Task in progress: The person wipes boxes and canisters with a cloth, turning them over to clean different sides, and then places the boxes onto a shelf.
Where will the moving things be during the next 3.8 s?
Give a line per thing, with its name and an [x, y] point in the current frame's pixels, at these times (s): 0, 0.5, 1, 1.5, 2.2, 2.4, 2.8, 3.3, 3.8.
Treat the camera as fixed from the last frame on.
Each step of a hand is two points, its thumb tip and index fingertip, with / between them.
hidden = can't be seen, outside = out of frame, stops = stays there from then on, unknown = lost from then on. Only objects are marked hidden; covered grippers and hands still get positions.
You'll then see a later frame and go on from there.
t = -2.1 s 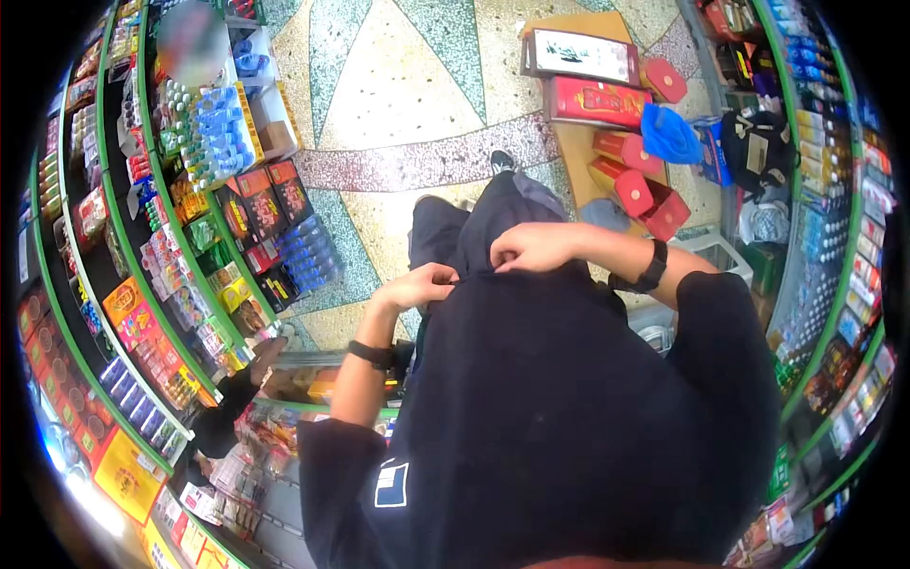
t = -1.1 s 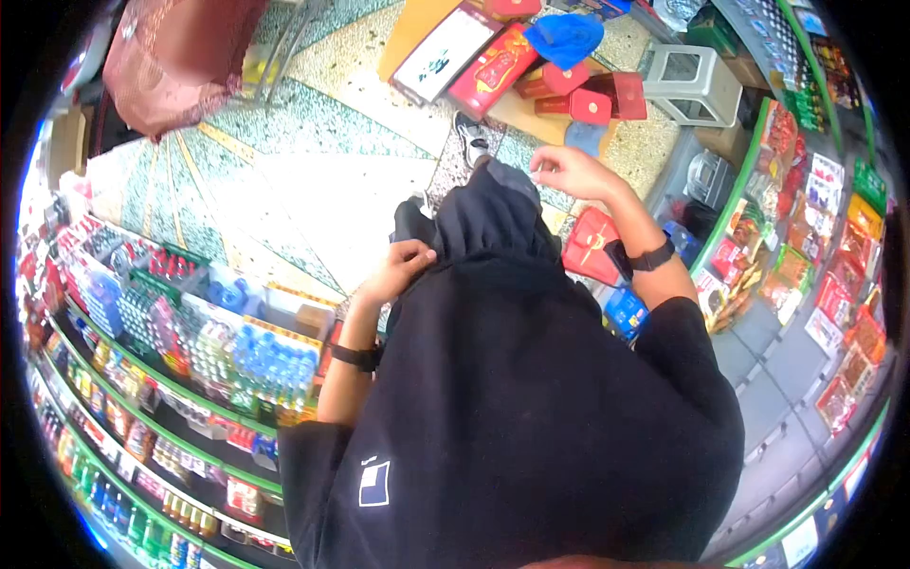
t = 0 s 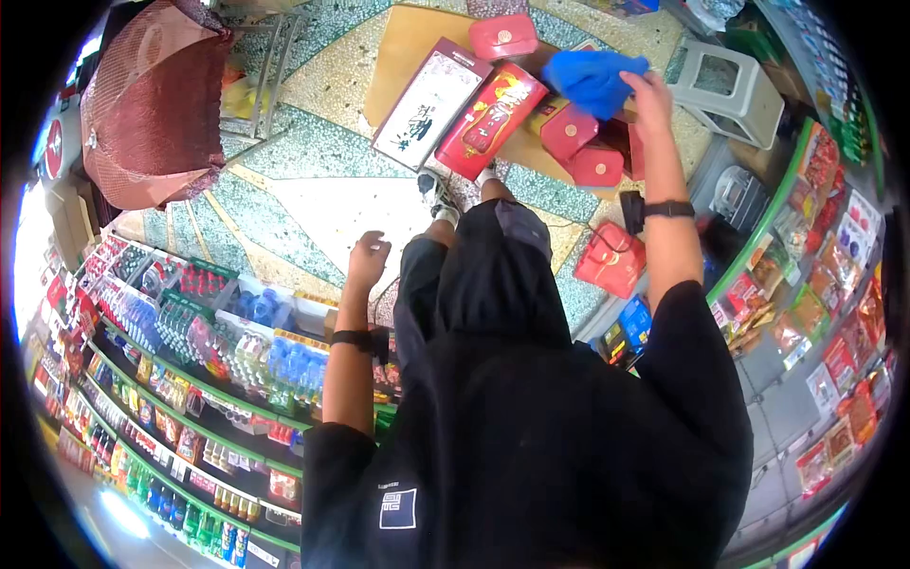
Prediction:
bright blue cloth: [593, 81] [592, 351] [534, 310] [625, 155] [571, 190] [482, 181] stops
left hand: [388, 241]/[381, 230] [362, 246]/[364, 242] [414, 230]/[415, 230] [452, 281]/[444, 268] [440, 319]/[436, 320] [418, 301]/[414, 294] [407, 220]/[366, 190] [414, 175]/[376, 129] [412, 176]/[382, 143]
right hand: [623, 71]/[629, 73] [596, 360]/[602, 362] [567, 329]/[565, 331] [654, 234]/[658, 225] [563, 232]/[565, 227] [554, 223]/[557, 210] [573, 237]/[577, 229] [588, 164]/[598, 159] [607, 180]/[613, 182]

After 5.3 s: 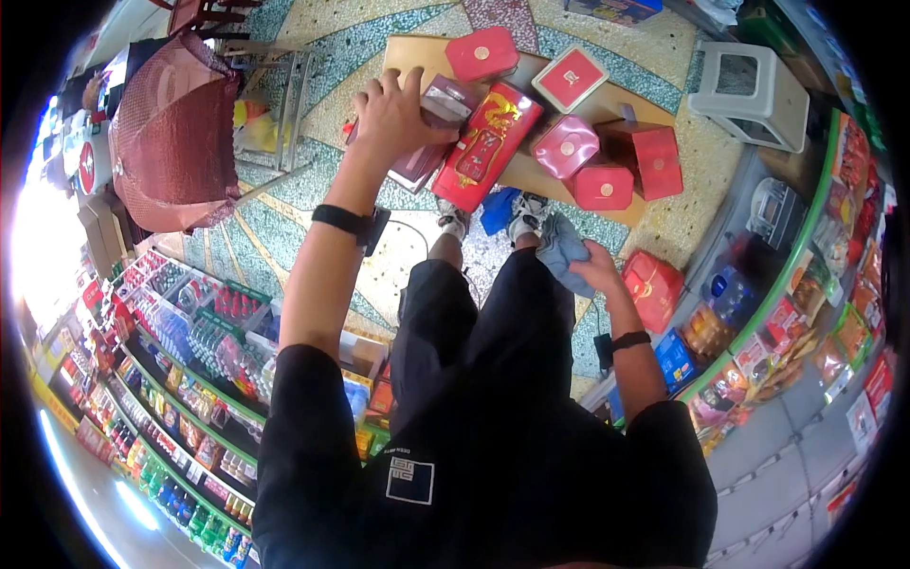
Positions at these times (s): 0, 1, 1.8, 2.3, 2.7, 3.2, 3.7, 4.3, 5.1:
gray-blue cloth: [564, 253] [414, 119] [452, 119] [401, 91] [372, 131] [505, 177] [506, 205] [483, 156] [483, 156]
maroon box with white calligraphy panel: [435, 111] [396, 141] [403, 131] [404, 137] [422, 138] [426, 123] [323, 126] [345, 278] [739, 423]
left hand: [447, 130]/[413, 65] [433, 175]/[355, 129] [443, 173]/[357, 132] [444, 171]/[351, 133] [437, 166]/[391, 119] [441, 168]/[364, 130] [345, 162]/[276, 118] [226, 263]/[282, 187] [726, 416]/[730, 377]
right hand: [571, 260]/[574, 245] [422, 159]/[403, 123] [451, 153]/[439, 108] [392, 122]/[388, 79] [368, 160]/[353, 129] [500, 193]/[491, 155] [504, 209]/[518, 180] [418, 313]/[420, 230] [720, 448]/[730, 410]

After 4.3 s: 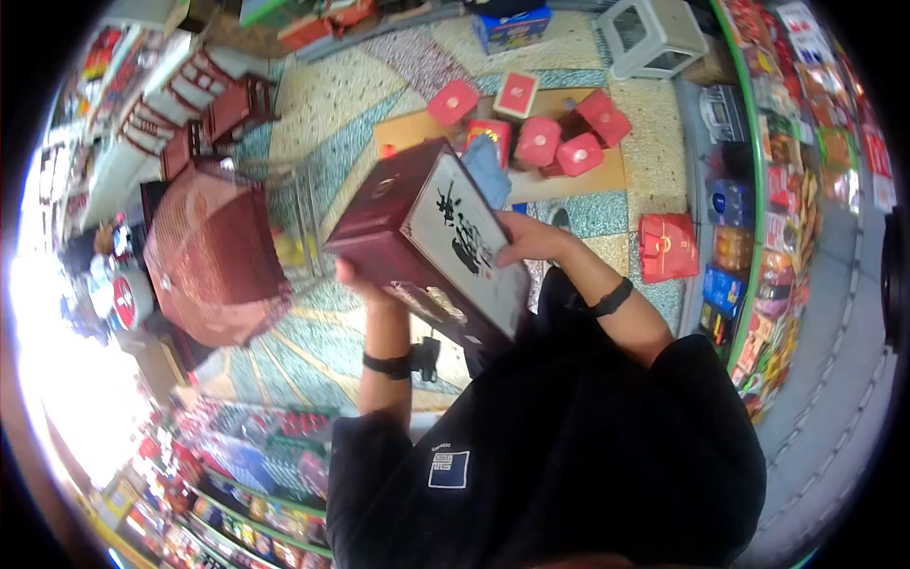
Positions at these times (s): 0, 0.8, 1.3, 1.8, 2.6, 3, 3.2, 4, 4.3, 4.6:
maroon box with white calligraphy panel: [434, 245] [781, 256] [826, 160] hidden hidden hidden hidden hidden hidden hidden
left hand: [333, 263]/[363, 205] [769, 252]/[754, 228] [806, 189]/[793, 137] unknown
right hand: [495, 262]/[470, 215] [788, 290]/[776, 260] [831, 195]/[824, 174] unknown

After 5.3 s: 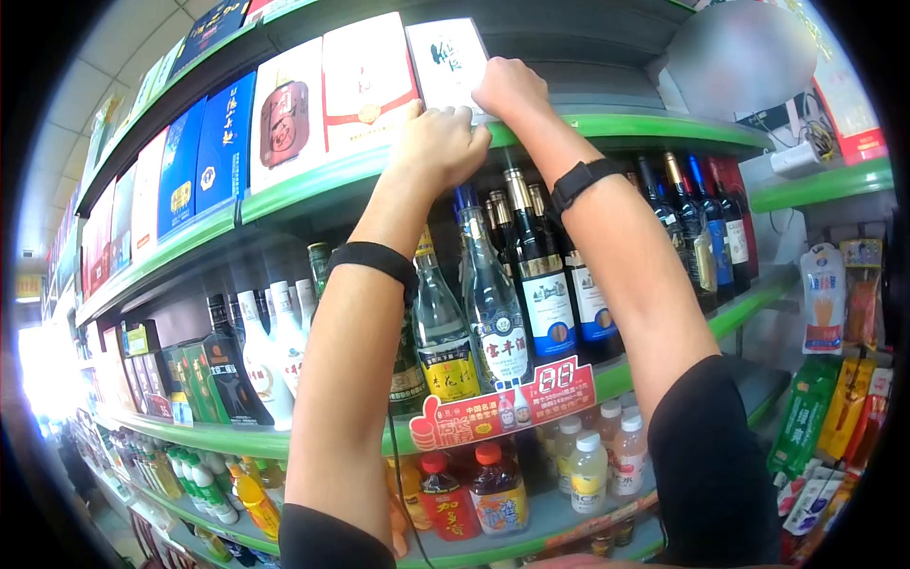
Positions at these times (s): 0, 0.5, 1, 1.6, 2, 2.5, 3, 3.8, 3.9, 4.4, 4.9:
left hand: [472, 128]/[461, 128] [364, 499]/[383, 433] unknown
right hand: [487, 85]/[491, 77] [772, 176]/[755, 146] outside unknown

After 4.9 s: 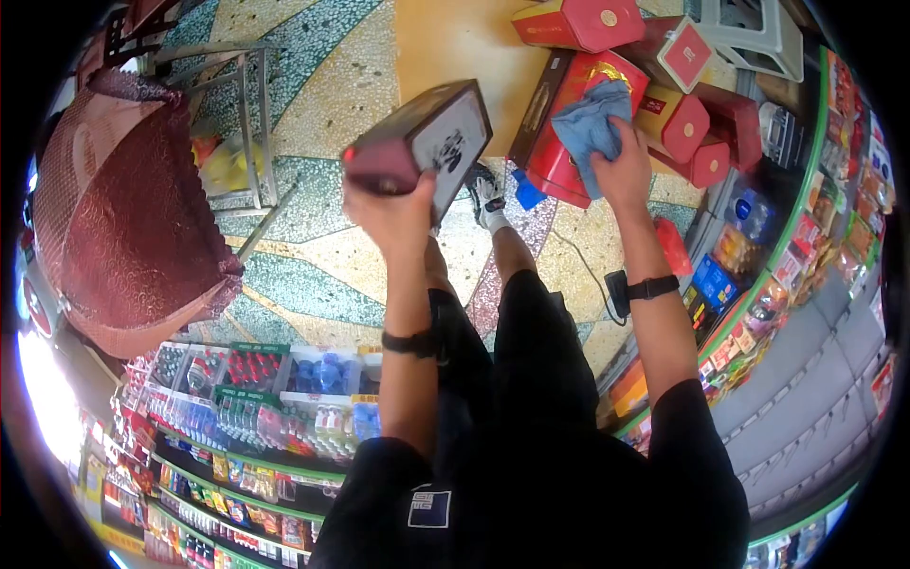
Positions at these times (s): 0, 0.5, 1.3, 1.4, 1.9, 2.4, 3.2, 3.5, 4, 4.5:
gray-blue cloth: [590, 125] [581, 138] [429, 158] [445, 153] [433, 164] [689, 261] [623, 209] [621, 205] [606, 183] [602, 189]
maroon box with white calligraphy panel: [424, 149] [485, 150] [495, 137] [499, 127] [491, 128] [479, 171] [520, 217] [505, 222] stops
left hand: [430, 168]/[358, 162] [495, 180]/[447, 118] [485, 190]/[463, 135] [487, 184]/[440, 129] [469, 165]/[460, 132] [477, 191]/[417, 153] [504, 229]/[497, 191] [493, 236]/[481, 199] [543, 195]/[505, 155] [575, 175]/[518, 158]
right hand: [601, 148]/[613, 115] [594, 153]/[614, 100] [450, 195]/[435, 150] [467, 177]/[457, 135] [459, 188]/[438, 155] [694, 248]/[704, 234] [634, 204]/[635, 192] [630, 198]/[629, 186] [620, 177]/[614, 158] [618, 180]/[607, 166]

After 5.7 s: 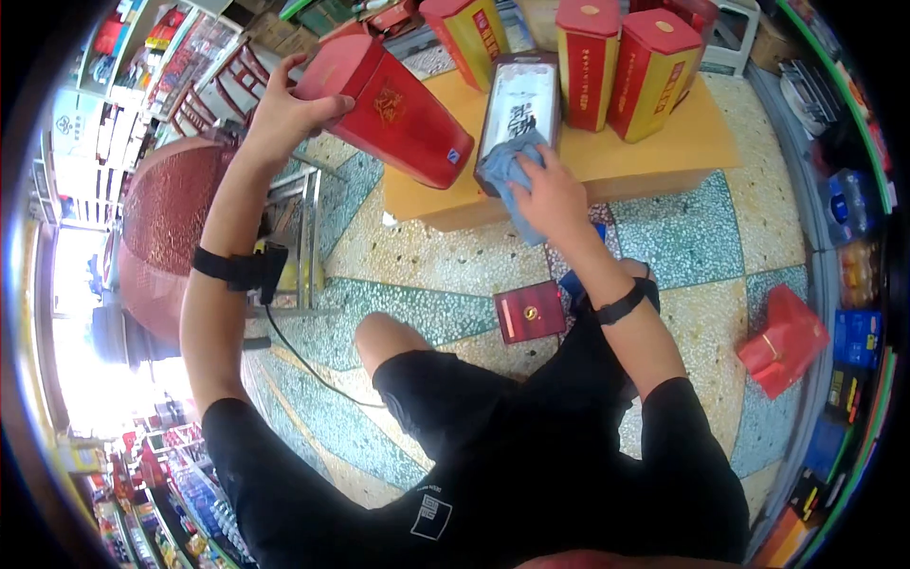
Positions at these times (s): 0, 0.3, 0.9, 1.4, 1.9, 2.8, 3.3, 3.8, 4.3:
gray-blue cloth: [515, 178] [516, 179] [521, 184] [530, 186] [533, 186] [359, 130] [374, 84] [322, 131] [350, 135]
red canister with gold dragon: [387, 111] [377, 164] [406, 168] [414, 154] [408, 142] [416, 136] [424, 125] [426, 142] [417, 133]
left hand: [346, 97]/[307, 58] [355, 164]/[324, 111] [351, 175]/[302, 126] [419, 433]/[418, 436] [404, 206]/[328, 180] [416, 174]/[343, 151] stops
right hand: [513, 180]/[520, 153] [514, 180]/[520, 154] [517, 181]/[524, 154] [520, 180]/[528, 150] [526, 179]/[532, 153] [343, 126]/[352, 105] [366, 79]/[358, 71] [337, 123]/[316, 130] [371, 134]/[341, 145]

